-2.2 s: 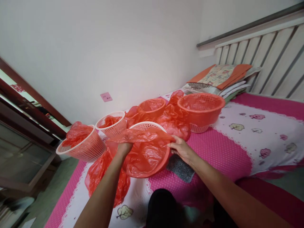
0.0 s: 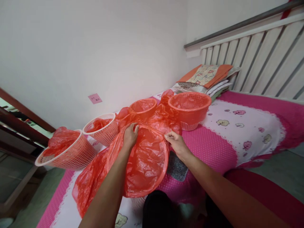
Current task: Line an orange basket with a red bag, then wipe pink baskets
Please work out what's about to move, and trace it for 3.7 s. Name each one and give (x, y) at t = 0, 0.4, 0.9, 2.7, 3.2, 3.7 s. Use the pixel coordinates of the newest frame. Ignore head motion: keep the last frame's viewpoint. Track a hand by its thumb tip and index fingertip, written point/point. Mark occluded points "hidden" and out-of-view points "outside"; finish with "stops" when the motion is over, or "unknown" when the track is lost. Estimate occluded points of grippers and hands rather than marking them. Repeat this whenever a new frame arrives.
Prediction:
pale pink plastic mesh basket: (143, 161) (142, 162) (141, 162) (144, 156) (145, 154) (143, 148)
red plastic liner bag: (141, 159) (140, 160) (141, 161) (144, 155) (145, 153) (142, 146)
left hand: (138, 126)/(139, 124) (138, 125)/(140, 127) (128, 129)/(130, 129) (114, 169)/(112, 170) (127, 166)/(126, 159) (124, 171)/(121, 170)
right hand: (163, 135)/(166, 138) (164, 135)/(163, 137) (160, 139)/(159, 141) (164, 137)/(166, 140) (165, 137)/(167, 141) (161, 136)/(162, 136)

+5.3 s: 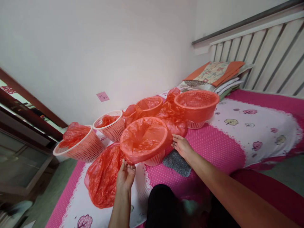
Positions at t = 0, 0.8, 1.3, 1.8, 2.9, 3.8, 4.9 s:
pale pink plastic mesh basket: (147, 142) (147, 142) (145, 141) (145, 142) (146, 141) (146, 141) (144, 153)
red plastic liner bag: (146, 139) (146, 139) (145, 140) (145, 140) (145, 138) (145, 138) (144, 153)
left hand: (128, 161)/(126, 159) (124, 141)/(128, 138) unknown
right hand: (171, 138)/(172, 135) (164, 133)/(168, 138) (167, 130)/(165, 139) (162, 136)/(164, 141) (168, 140)/(170, 138) (175, 129)/(175, 128) (168, 140)/(168, 140)

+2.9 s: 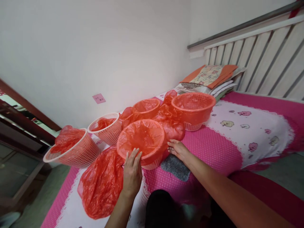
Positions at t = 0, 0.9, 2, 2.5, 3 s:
pale pink plastic mesh basket: (143, 145) (143, 145) (141, 157) (140, 158) (147, 166)
red plastic liner bag: (143, 141) (142, 141) (141, 157) (140, 158) (146, 166)
left hand: (139, 160)/(142, 153) (120, 162)/(122, 162) (121, 166)/(115, 171) (118, 169)/(112, 171) (121, 172)/(115, 173)
right hand: (166, 143)/(168, 141) (173, 132)/(173, 130) (166, 144)/(166, 144) unknown

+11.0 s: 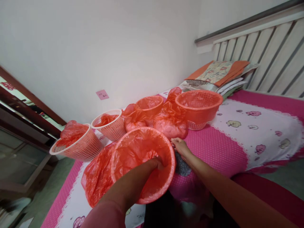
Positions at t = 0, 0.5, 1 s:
right hand: (168, 138)/(171, 142) (167, 146)/(172, 152) (167, 145)/(172, 150)

